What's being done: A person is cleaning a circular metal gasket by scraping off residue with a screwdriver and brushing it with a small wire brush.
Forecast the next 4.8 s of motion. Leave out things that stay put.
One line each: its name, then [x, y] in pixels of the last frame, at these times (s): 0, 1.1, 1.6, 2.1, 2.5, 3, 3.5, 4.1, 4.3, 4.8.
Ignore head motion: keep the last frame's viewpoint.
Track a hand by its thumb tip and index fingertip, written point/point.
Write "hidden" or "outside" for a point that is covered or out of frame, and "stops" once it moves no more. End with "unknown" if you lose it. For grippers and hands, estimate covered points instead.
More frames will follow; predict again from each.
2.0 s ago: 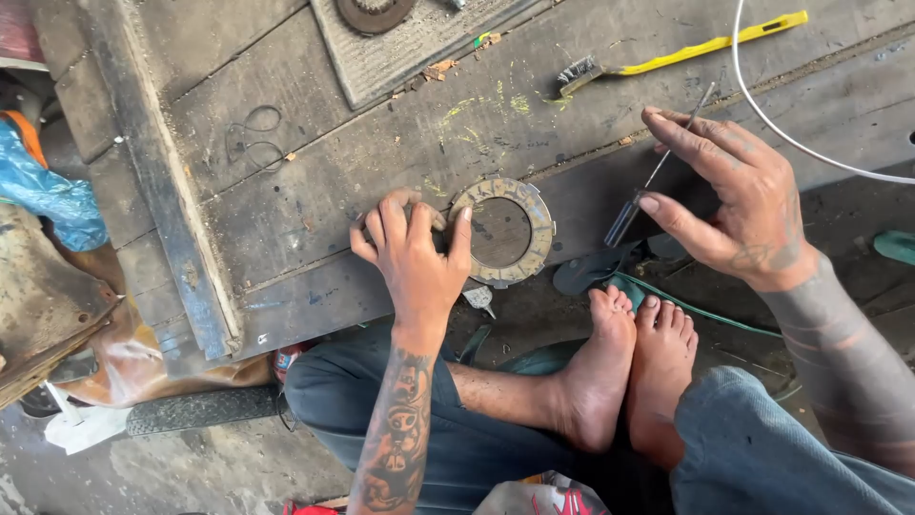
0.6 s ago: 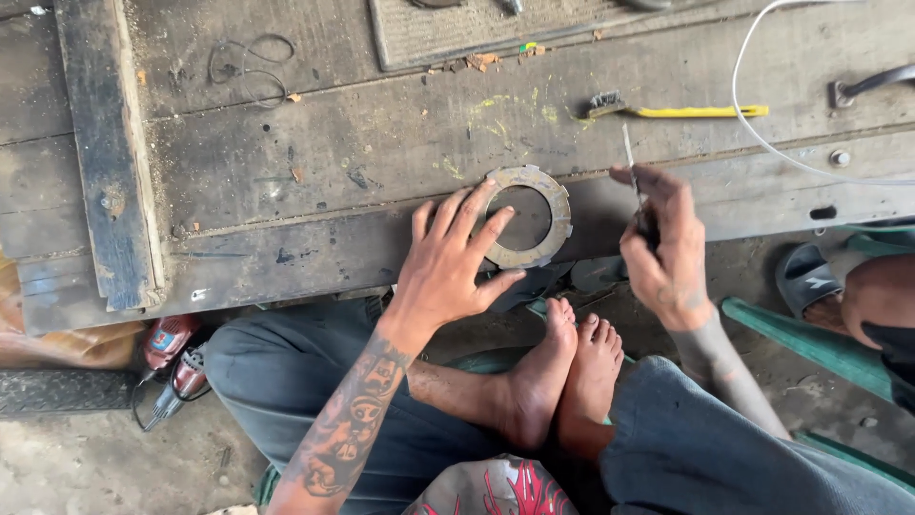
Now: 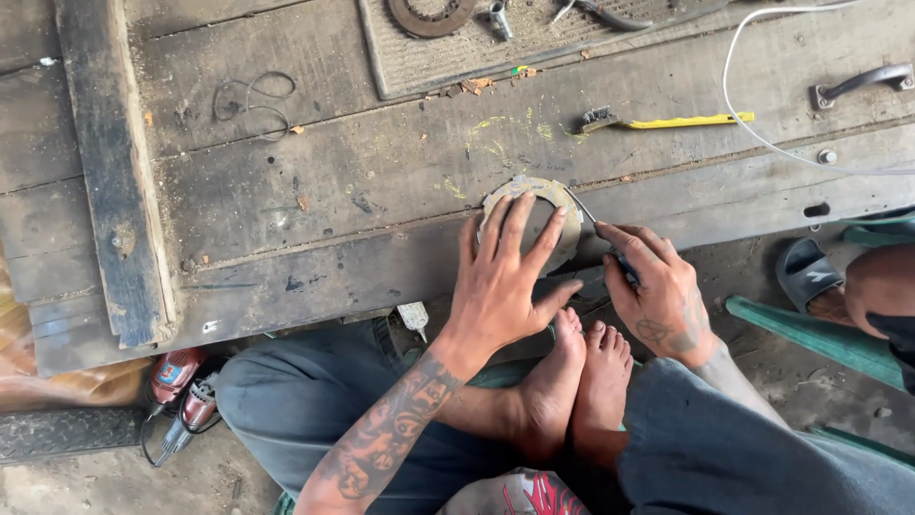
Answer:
left hand: [583, 284]/[566, 209] [572, 258]/[577, 205] stops
right hand: [609, 257]/[597, 226] [612, 265]/[596, 249] [608, 265]/[589, 245] [606, 265]/[585, 241] [602, 262]/[582, 240] [603, 275]/[588, 243] [600, 275]/[583, 239] [596, 267]/[586, 241] [596, 267]/[590, 242] [604, 260]/[595, 243]

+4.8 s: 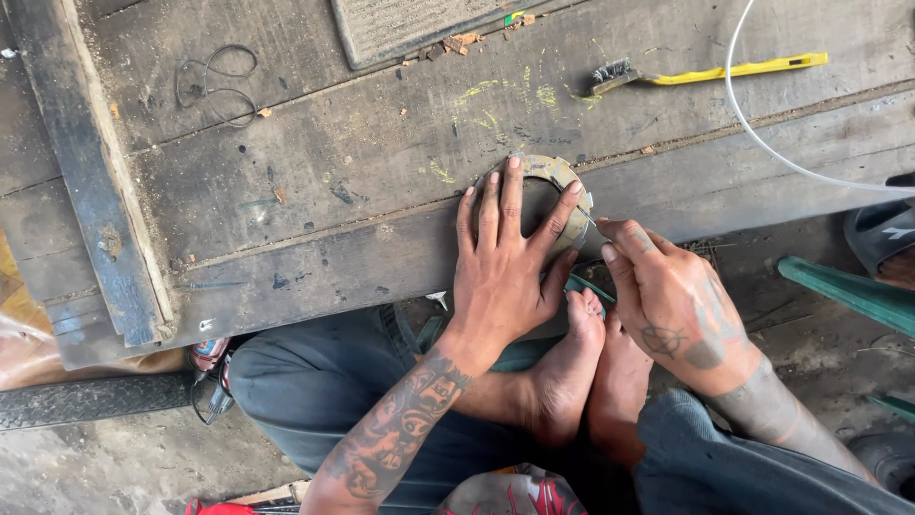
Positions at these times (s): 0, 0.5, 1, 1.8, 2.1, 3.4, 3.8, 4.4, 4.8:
thin screwdriver with dark handle: [608, 236] [608, 238] [603, 233] [610, 231] [606, 235] [603, 225] [598, 222] [636, 208] [698, 84]
left hand: [573, 251]/[574, 186] [574, 249]/[572, 184] [574, 250]/[571, 182] [578, 250]/[575, 183] [578, 250]/[574, 183] [578, 246]/[576, 183] [575, 247]/[571, 181] [574, 249]/[553, 176] [575, 221]/[537, 138]
right hand: [613, 254]/[603, 232] [604, 257]/[599, 222] [596, 251]/[591, 220] [621, 250]/[608, 222] [611, 268]/[619, 231] [618, 249]/[617, 223] [612, 239]/[607, 216] [636, 207]/[629, 187] [711, 117]/[708, 86]

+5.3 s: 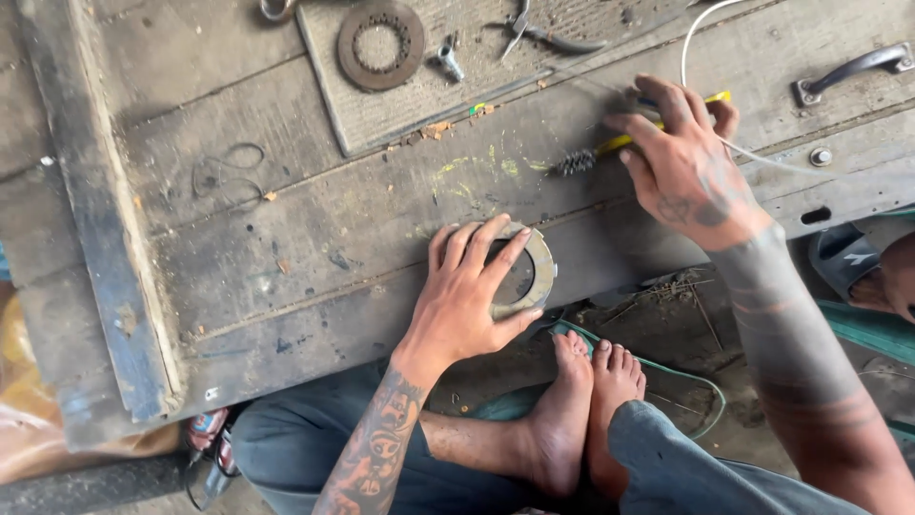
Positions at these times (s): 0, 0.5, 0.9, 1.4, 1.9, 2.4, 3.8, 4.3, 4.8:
yellow wire brush: [643, 134] [667, 155] [617, 279] [581, 264] [595, 277] [609, 283] [614, 304] stops
left hand: [540, 310]/[527, 233] [511, 273]/[490, 216] [535, 321]/[491, 244] [536, 316]/[482, 239] [534, 317]/[478, 237] [535, 317]/[477, 237] [534, 311]/[477, 236] stops
right hand: [636, 157]/[609, 124] [678, 158]/[657, 163] [613, 285]/[586, 248] [571, 270]/[538, 230] [593, 287]/[547, 246] [602, 294]/[558, 264] [596, 309]/[548, 285] [599, 302]/[559, 269] [594, 312]/[552, 279]

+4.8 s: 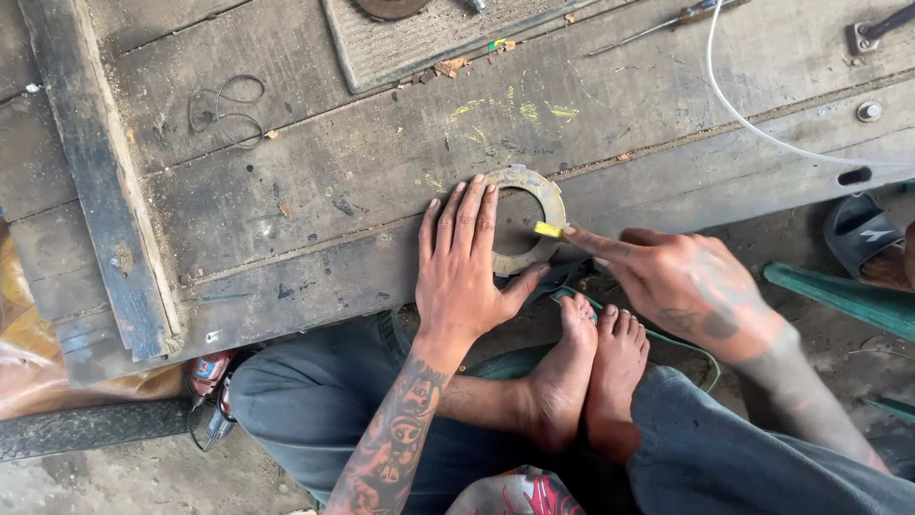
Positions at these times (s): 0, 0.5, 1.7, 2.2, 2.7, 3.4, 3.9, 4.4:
yellow wire brush: [632, 257] [623, 256] [624, 213] [639, 154] [642, 140] [598, 141] [609, 131] [615, 120]
right hand: [610, 269]/[567, 235] [607, 270]/[561, 231] [612, 211]/[563, 181] [617, 162]/[611, 143] [572, 127]/[602, 144] [546, 162]/[574, 175] [546, 165]/[578, 163] [545, 159]/[576, 150]

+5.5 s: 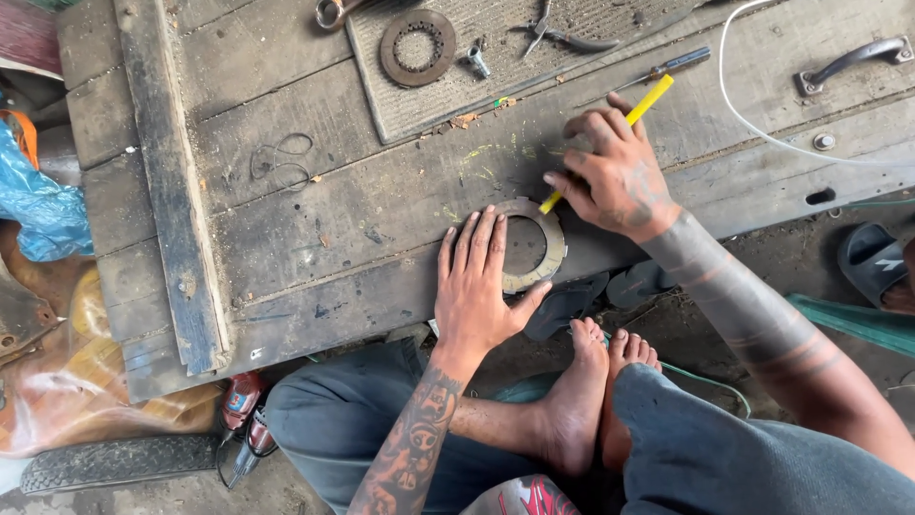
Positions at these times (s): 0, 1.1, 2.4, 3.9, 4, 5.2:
toothed metal ring gasket: [518, 245] [519, 244] [516, 244] [516, 243] [518, 243] [523, 266]
yellow wire brush: [606, 145] [593, 161] [587, 172] [603, 157] [590, 172] hidden
left hand: [552, 284]/[504, 215] [558, 281]/[502, 211] [524, 295]/[523, 211] [543, 291]/[521, 212] [549, 291]/[518, 210] [562, 281]/[525, 216]
right hand: [541, 176]/[573, 170] [541, 193]/[565, 191] [536, 208]/[560, 208] [547, 186]/[570, 186] [540, 200]/[563, 200] unknown

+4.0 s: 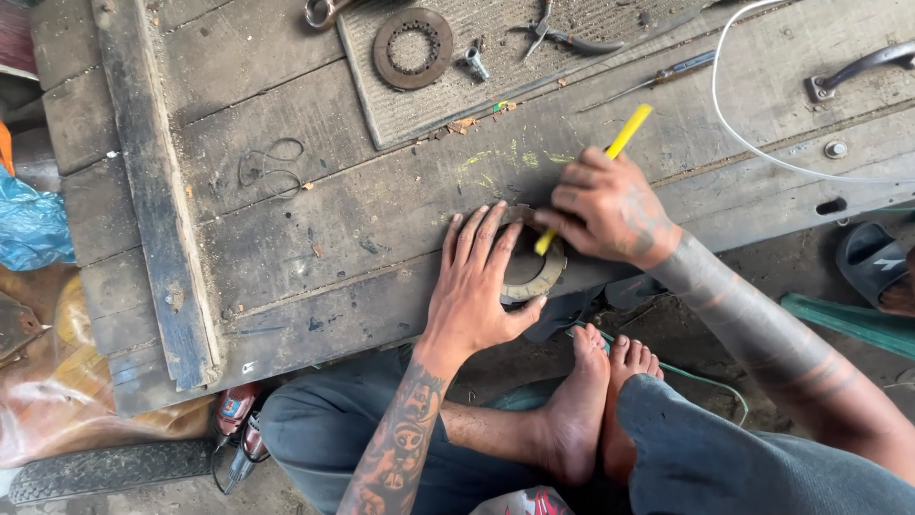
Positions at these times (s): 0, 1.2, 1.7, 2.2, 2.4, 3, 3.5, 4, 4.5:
toothed metal ring gasket: [519, 253] [524, 273] [531, 260] [550, 231] [534, 224] [524, 222] [525, 228] [523, 226] [529, 238]
yellow wire brush: [593, 179] hidden hidden [561, 226] [616, 171] [645, 153] [640, 149] [635, 152] [644, 148]
left hand: [550, 303]/[519, 219] [563, 290]/[525, 222] [554, 297]/[528, 229] [560, 275]/[557, 194] [544, 275]/[558, 181] [532, 277]/[539, 174] [527, 285]/[542, 196] [518, 283]/[531, 173] [517, 296]/[541, 188]

